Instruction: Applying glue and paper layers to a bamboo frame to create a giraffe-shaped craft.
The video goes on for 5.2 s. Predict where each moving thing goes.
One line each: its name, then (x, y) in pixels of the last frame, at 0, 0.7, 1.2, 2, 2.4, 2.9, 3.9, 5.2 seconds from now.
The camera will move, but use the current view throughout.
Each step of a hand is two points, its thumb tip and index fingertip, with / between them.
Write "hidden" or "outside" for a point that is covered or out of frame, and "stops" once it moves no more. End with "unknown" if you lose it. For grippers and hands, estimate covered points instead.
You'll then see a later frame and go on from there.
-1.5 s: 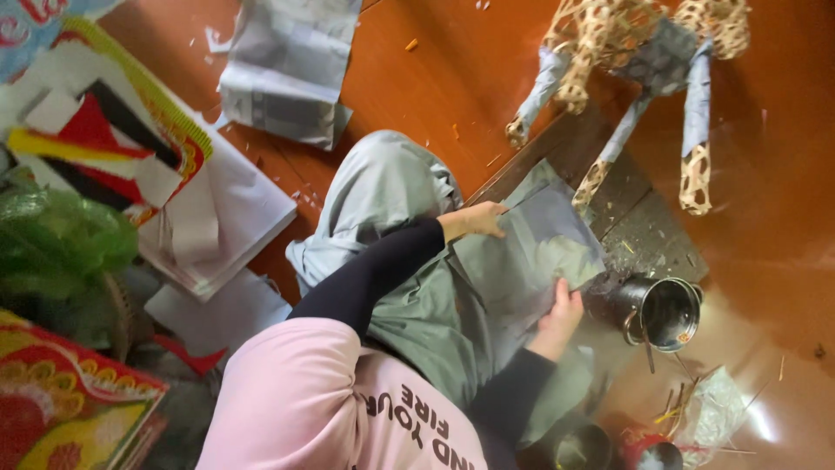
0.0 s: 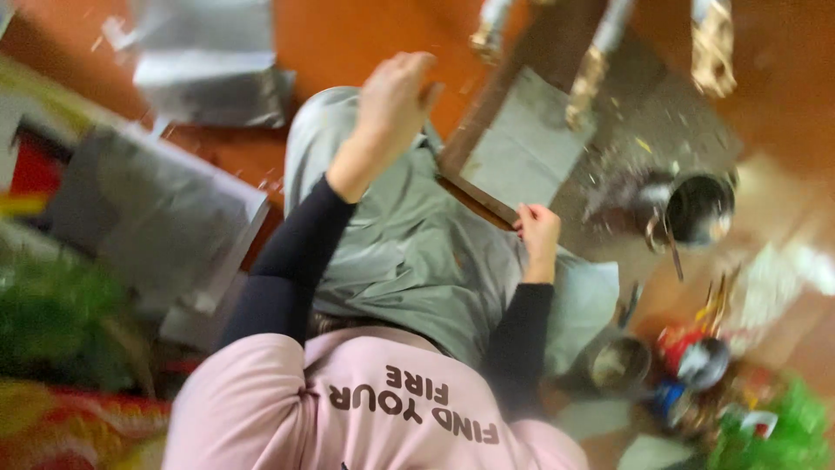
single gray paper sheet: (527, 144) (560, 142) (560, 142) (635, 125) (529, 143) (515, 123) stops
glue brush stick: (673, 252) (677, 229) (680, 212) (662, 173) (659, 172) (555, 145) (491, 206) (499, 170)
left hand: (436, 86)/(429, 66) (490, 161)/(486, 150) (495, 156)/(491, 148) (587, 116)/(589, 121) (470, 163)/(475, 158) (471, 146)/(464, 141) (459, 154)/(463, 152) (458, 137)/(461, 147)
right hand: (521, 206)/(518, 212) (709, 235)/(707, 237) (648, 235)/(655, 225) (638, 210)/(635, 201) (634, 212)/(633, 204) (554, 179)/(557, 161) (509, 254)/(512, 230) (518, 210)/(511, 192)

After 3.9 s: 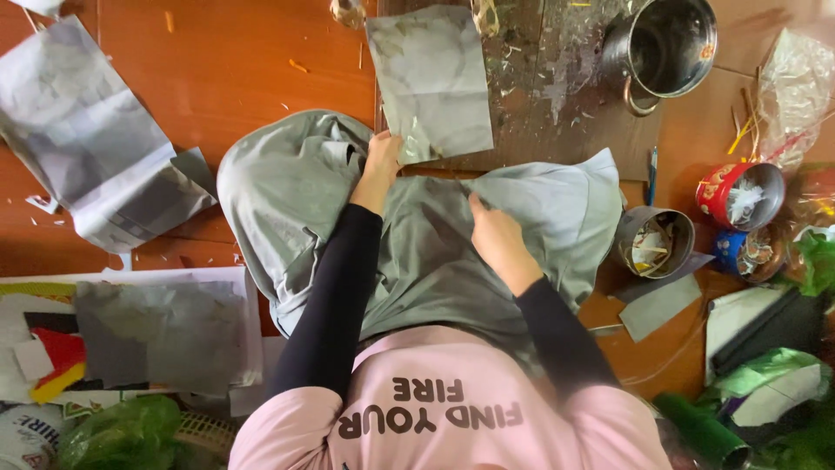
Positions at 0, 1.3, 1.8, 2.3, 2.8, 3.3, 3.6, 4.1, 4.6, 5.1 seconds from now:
single gray paper sheet: (429, 85) (428, 79) (424, 65) (421, 80) (449, 91) (462, 105) (460, 140) (493, 172) (427, 112) (424, 95)
glue brush stick: (450, 176) (435, 142) (461, 130) (654, 87) hidden hidden hidden hidden hidden hidden
left hand: (401, 135)/(405, 131) (391, 121)/(401, 127) (389, 126)/(402, 130) (394, 134)/(392, 120) (416, 145)/(418, 128) outside outside (451, 138)/(448, 101) (382, 17)/outside (396, 19)/outside
right hand: (489, 216)/(481, 190) (472, 173)/(457, 158) (486, 149)/(479, 147) (635, 118)/(623, 107) (447, 170)/(437, 144) (454, 159)/(452, 149) (461, 186)/(453, 172) (508, 138)/(487, 132) outside outside

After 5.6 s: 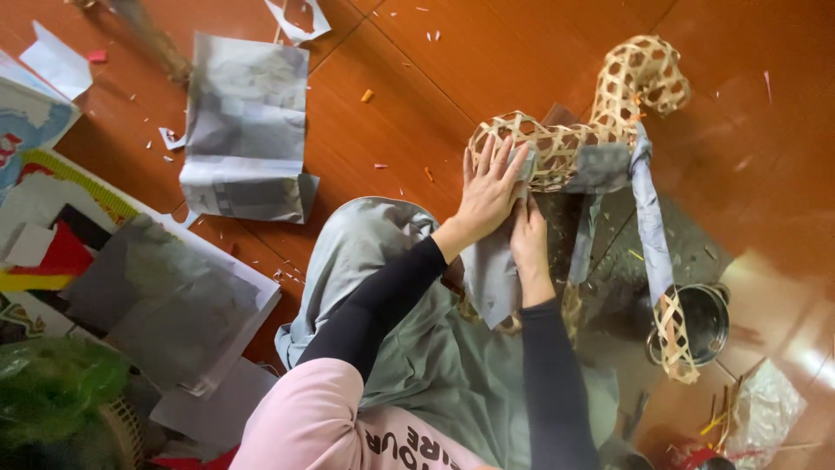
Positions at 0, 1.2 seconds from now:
single gray paper sheet: (497, 248) (515, 194)
woven bamboo giraffe frame: (581, 154) (615, 175)
left hand: (521, 181)/(524, 148) (533, 220)/(515, 185)
right hand: (520, 194)/(519, 180) (541, 246)/(531, 232)

